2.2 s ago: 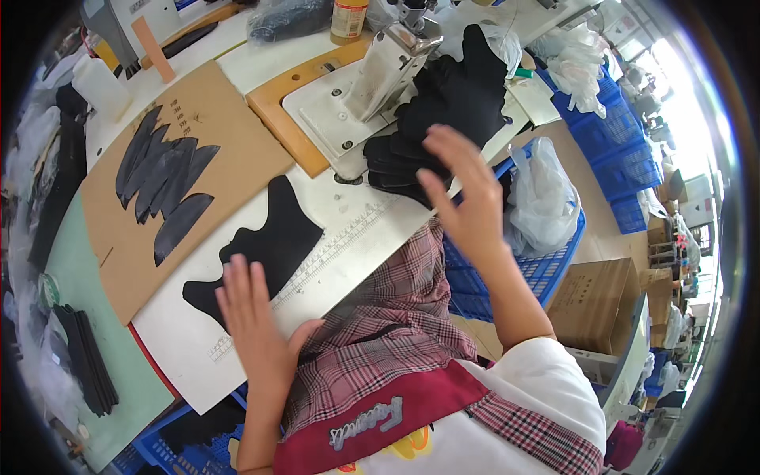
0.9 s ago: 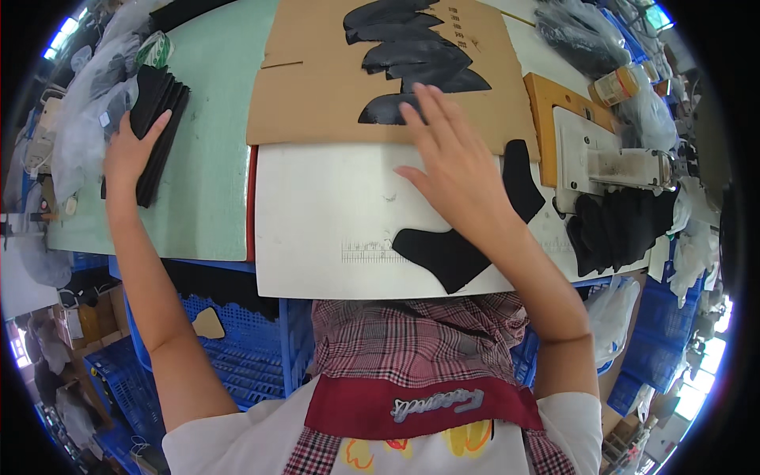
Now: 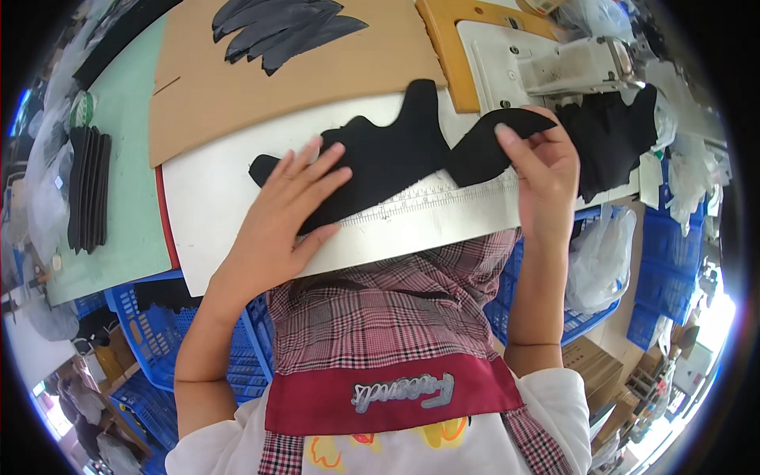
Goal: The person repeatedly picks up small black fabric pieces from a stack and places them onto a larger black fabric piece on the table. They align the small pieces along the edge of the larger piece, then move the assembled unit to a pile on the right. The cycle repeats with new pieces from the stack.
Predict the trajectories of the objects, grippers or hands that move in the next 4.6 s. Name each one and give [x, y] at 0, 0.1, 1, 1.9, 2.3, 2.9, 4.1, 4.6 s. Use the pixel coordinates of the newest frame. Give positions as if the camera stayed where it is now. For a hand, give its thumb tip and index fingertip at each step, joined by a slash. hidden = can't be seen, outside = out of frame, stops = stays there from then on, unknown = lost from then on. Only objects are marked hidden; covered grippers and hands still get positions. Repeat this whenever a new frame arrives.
large black fabric piece: [368, 164] [370, 161] [354, 158] [356, 156] [356, 155] [355, 154] [360, 160] [395, 228]
small black crescent fabric piece: [489, 147] [459, 162] [365, 185] [364, 185] [362, 185] [361, 186] [368, 191] [399, 256]
left hand: [329, 228]/[347, 169] [349, 239]/[345, 158] [321, 213]/[310, 197] [321, 206]/[307, 179] [320, 206]/[306, 178] [319, 205]/[305, 178] [366, 278]/[319, 198] [365, 266]/[390, 236]
right hand: [502, 132]/[508, 106] [478, 144]/[492, 109] [418, 159]/[418, 137] [416, 166]/[418, 142] [414, 168]/[414, 142] [412, 168]/[415, 145] [399, 218]/[424, 161] [586, 163]/[605, 147]

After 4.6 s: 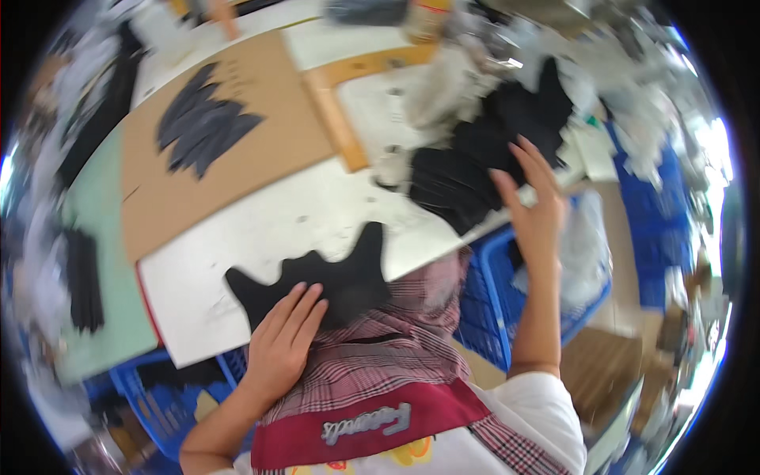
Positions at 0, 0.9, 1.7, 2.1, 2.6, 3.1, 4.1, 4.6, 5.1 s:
large black fabric piece: [323, 289] [77, 264] [75, 277] stops
large black fabric piece: [532, 121] [344, 223] [319, 264] [319, 264] [319, 264] [319, 264] [319, 264] [305, 249] [303, 249]
small black crescent fabric piece: [226, 140] [226, 140] [230, 139] [208, 151] [214, 132] [215, 142] [347, 143] [320, 273] [318, 270]
left hand: [307, 325]/[318, 297] [90, 265]/[62, 257] [192, 176]/[181, 170] [188, 170]/[191, 160] [191, 162]/[188, 145] [216, 174]/[208, 155] [248, 202]/[242, 166] [283, 289]/[285, 288] [274, 298]/[269, 282]
right hand: [501, 174]/[518, 149] [359, 273]/[333, 230] [204, 165]/[186, 147] [203, 164]/[192, 147] [208, 123]/[216, 118] [210, 125]/[218, 121] [349, 144]/[351, 94] [351, 230]/[355, 220] [367, 249]/[367, 240]

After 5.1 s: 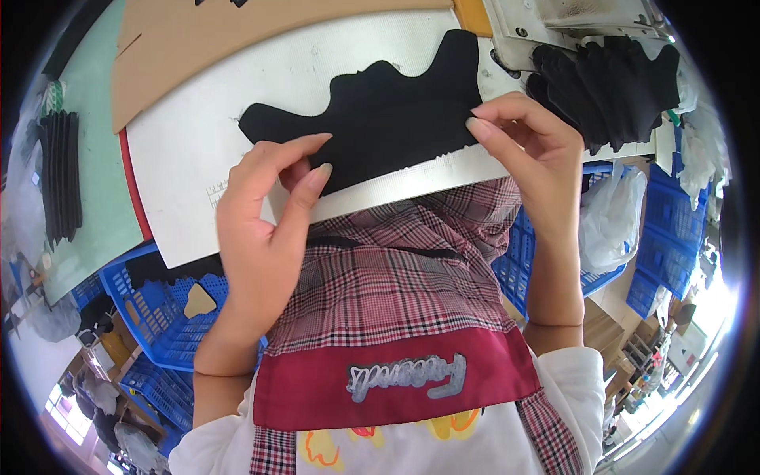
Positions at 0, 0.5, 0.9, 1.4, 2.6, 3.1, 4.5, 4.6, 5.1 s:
large black fabric piece: [380, 107] [377, 102] [376, 101] [378, 102] [378, 95] [331, 105] [217, 154] [211, 157] [223, 158]
small black crescent fabric piece: [395, 140] [384, 141] [387, 141] [386, 142] [395, 118] hidden hidden hidden hidden
left hand: [322, 171]/[317, 146] [322, 174]/[307, 135] [321, 176]/[308, 134] [319, 175]/[306, 133] [393, 211]/[368, 123] [378, 173]/[371, 122] [323, 160]/[276, 143] [303, 170]/[264, 163] [148, 341]/[122, 386]
right hand: [472, 128]/[473, 117] [447, 124]/[450, 104] [449, 128]/[451, 106] [448, 129]/[452, 109] [451, 102]/[452, 88] [331, 118]/[315, 66] [200, 176]/[194, 164] [200, 172]/[194, 160] [209, 177]/[203, 169]

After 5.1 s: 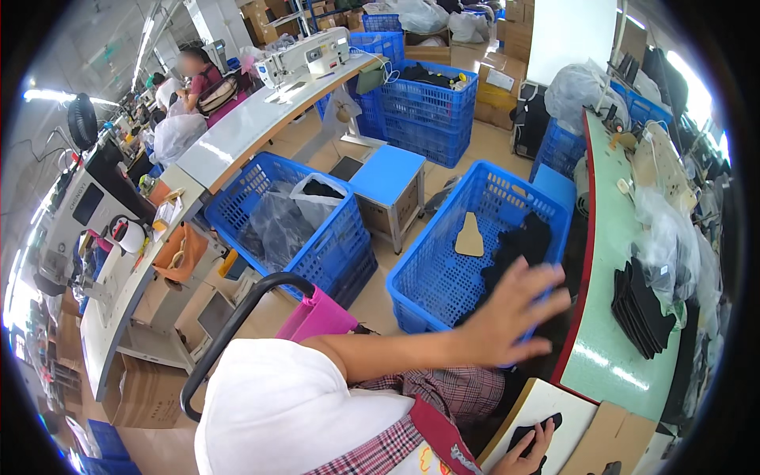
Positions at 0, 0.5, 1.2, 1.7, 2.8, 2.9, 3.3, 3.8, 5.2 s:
large black fabric piece: [531, 442] [529, 444] [526, 447] [525, 448] [513, 443] [513, 444] [517, 437] [518, 442] [524, 456]
left hand: [541, 344]/[560, 290] [386, 134]/[389, 142] [475, 433]/[482, 412] [516, 419]/[500, 418] [515, 424]/[503, 428] [511, 429]/[501, 429] [515, 425]/[514, 416] [523, 433]/[522, 425] [505, 434]/[518, 417]

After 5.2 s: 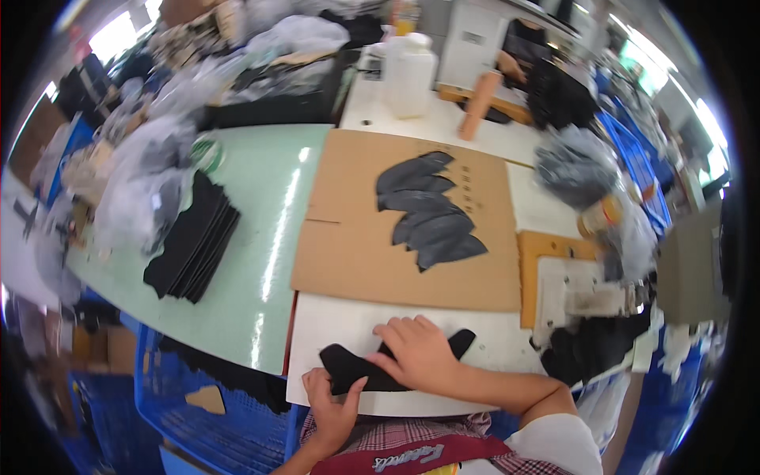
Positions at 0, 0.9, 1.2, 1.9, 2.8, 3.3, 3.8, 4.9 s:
large black fabric piece: [380, 368] [423, 359] [426, 367] [147, 205] [198, 221] [183, 236] stops
large black fabric piece: [617, 335] [617, 335] [617, 335] [617, 335] [617, 335] [617, 335] [629, 343] [429, 364]
left hand: [364, 380]/[341, 378] [408, 415]/[398, 376] [412, 417]/[404, 381] [152, 261]/[144, 224] [231, 251]/[194, 199] [375, 352]/[356, 318] [370, 337]/[355, 307] [373, 348]/[363, 321]
right hand: [373, 355]/[382, 336] [401, 428]/[413, 379] [475, 403]/[495, 365] [486, 370]/[482, 360] [480, 367]/[476, 362] [570, 371]/[587, 355] [596, 352]/[614, 343] [427, 264]/[426, 258]

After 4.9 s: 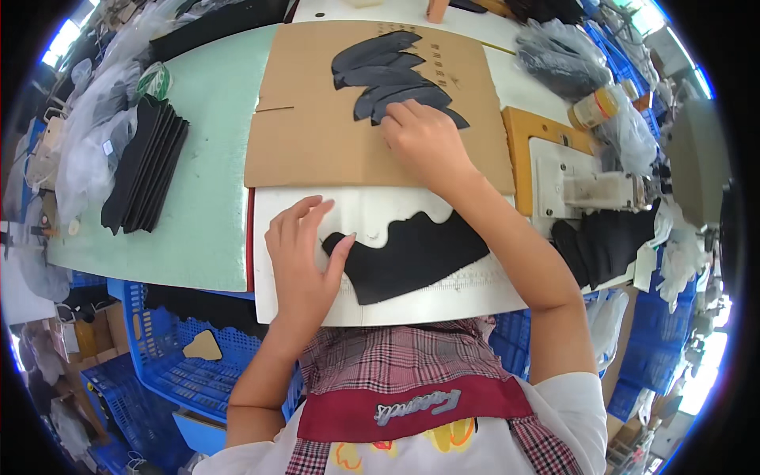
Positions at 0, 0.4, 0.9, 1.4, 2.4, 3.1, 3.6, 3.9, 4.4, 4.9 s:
pair of small black crescent pieces: [430, 109] [437, 111] [398, 126] [392, 122] [386, 111] [414, 125] [417, 123] [414, 130] [402, 146] [415, 167]
bunch of small black crescent pieces: [380, 67] [380, 67] [380, 67] [380, 67] [380, 67] [370, 70] [454, 42] [375, 36] [313, 52] [321, 63]
left hand: [345, 238]/[327, 205] [345, 213]/[339, 191] [388, 152]/[380, 120] [390, 159]/[380, 127] [389, 157]/[386, 125] [394, 162]/[385, 138] [384, 149]/[381, 137] [385, 152]/[385, 143] [388, 159]/[385, 147] [362, 160]/[354, 144]
right hand: [397, 140]/[394, 133] [384, 123]/[383, 121] [382, 107]/[386, 108] [393, 125]/[386, 111] [384, 108]/[390, 106] [401, 86]/[404, 88] [473, 40]/[464, 40] [343, 73]/[349, 64] [329, 90]/[332, 81] [345, 94]/[343, 84]

